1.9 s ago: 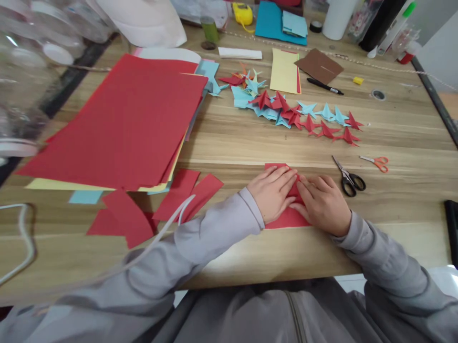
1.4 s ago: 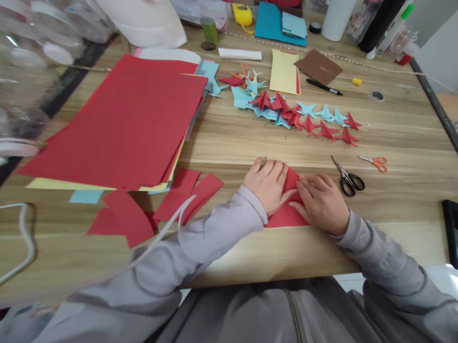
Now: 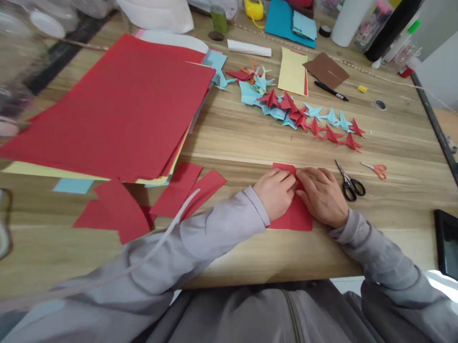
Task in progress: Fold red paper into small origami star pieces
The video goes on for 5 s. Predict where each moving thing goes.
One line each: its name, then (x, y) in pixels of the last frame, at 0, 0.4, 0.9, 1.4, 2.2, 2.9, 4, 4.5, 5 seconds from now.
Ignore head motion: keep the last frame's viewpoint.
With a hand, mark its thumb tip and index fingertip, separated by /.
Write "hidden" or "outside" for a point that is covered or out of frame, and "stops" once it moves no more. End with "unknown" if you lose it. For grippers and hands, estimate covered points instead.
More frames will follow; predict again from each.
small folded red paper square: (293, 202) (294, 202) (294, 201) (293, 200) (286, 197) stops
left hand: (296, 192)/(294, 186) (295, 191)/(291, 189) (296, 190)/(296, 183) (292, 185)/(296, 181) (281, 179)/(293, 169) (282, 183)/(290, 183) (275, 181)/(283, 181) stops
right hand: (298, 191)/(294, 175) (295, 184)/(292, 169) (307, 201)/(303, 186) (300, 185)/(294, 180) (296, 185)/(285, 175) (294, 183)/(287, 165) (290, 180)/(283, 163) stops

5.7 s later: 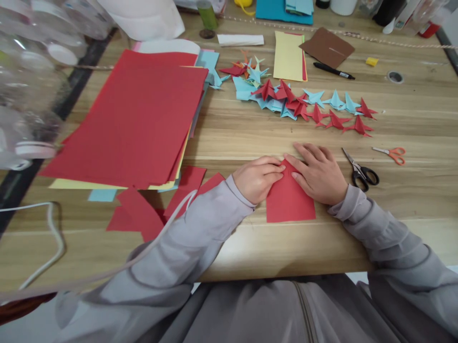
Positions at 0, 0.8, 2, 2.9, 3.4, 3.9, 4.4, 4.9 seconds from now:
left hand: (277, 178)/(287, 178) (276, 177)/(286, 178) (280, 177)/(291, 176) (288, 175)/(290, 171) (279, 182)/(287, 179) (270, 184)/(282, 183) (255, 170)/(264, 171) (291, 172)/(286, 173)

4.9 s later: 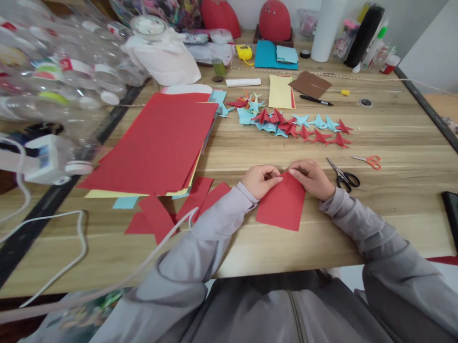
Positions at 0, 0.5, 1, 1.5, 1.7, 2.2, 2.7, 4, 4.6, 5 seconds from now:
small folded red paper square: (283, 201) (283, 209) (284, 201) (282, 204) (274, 208) (271, 213) (272, 206) (282, 210) (281, 214) (278, 203)
left hand: (284, 179)/(280, 181) (285, 178)/(288, 184) (278, 177)/(282, 182) (283, 178)/(283, 182) (282, 182)/(283, 186) (279, 187)/(279, 190) (278, 181)/(277, 184) (287, 182)/(285, 185) (290, 181)/(288, 185) (280, 168)/(277, 171)
right hand: (288, 171)/(287, 173) (284, 178)/(289, 181) (294, 168)/(298, 171) (291, 171)/(296, 175) (288, 182)/(289, 185) (295, 187)/(299, 190) (291, 180)/(295, 183) (291, 182)/(294, 184) (286, 187)/(289, 187) (292, 183)/(296, 185)

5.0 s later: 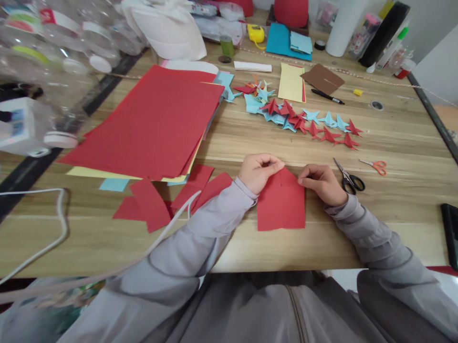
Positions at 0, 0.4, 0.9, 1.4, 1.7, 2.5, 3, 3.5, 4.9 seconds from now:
small folded red paper square: (282, 201) (283, 194) (288, 194) (291, 201) (292, 203) (292, 200) (292, 197) (292, 200) (291, 201)
left hand: (287, 164)/(283, 167) (283, 156)/(276, 161) (288, 163)/(282, 165) (288, 168)/(286, 171) (289, 168)/(287, 171) (293, 171)/(288, 173) (290, 162)/(287, 169) (288, 168)/(289, 167) (292, 170)/(290, 169)
right hand: (297, 181)/(301, 184) (299, 173)/(300, 172) (296, 175)/(302, 179) (294, 175)/(298, 180) (296, 175)/(298, 180) (295, 174)/(299, 179) (291, 185)/(292, 167) (301, 172)/(292, 173) (293, 179)/(293, 172)

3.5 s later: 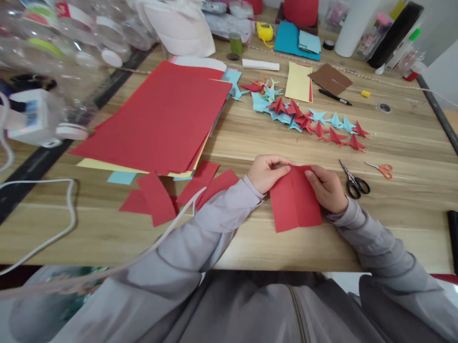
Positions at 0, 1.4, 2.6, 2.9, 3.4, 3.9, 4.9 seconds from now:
left hand: (293, 168)/(294, 167) (297, 170)/(295, 169) (294, 180)/(302, 175) (292, 179)/(302, 169) (289, 181)/(302, 172) (292, 185)/(303, 179) (292, 184)/(300, 172)
right hand: (306, 172)/(297, 173) (298, 179)/(298, 172) (305, 173)/(306, 170) (306, 172)/(303, 168) (311, 177)/(317, 184) (308, 175)/(316, 177) (302, 188)/(296, 185)

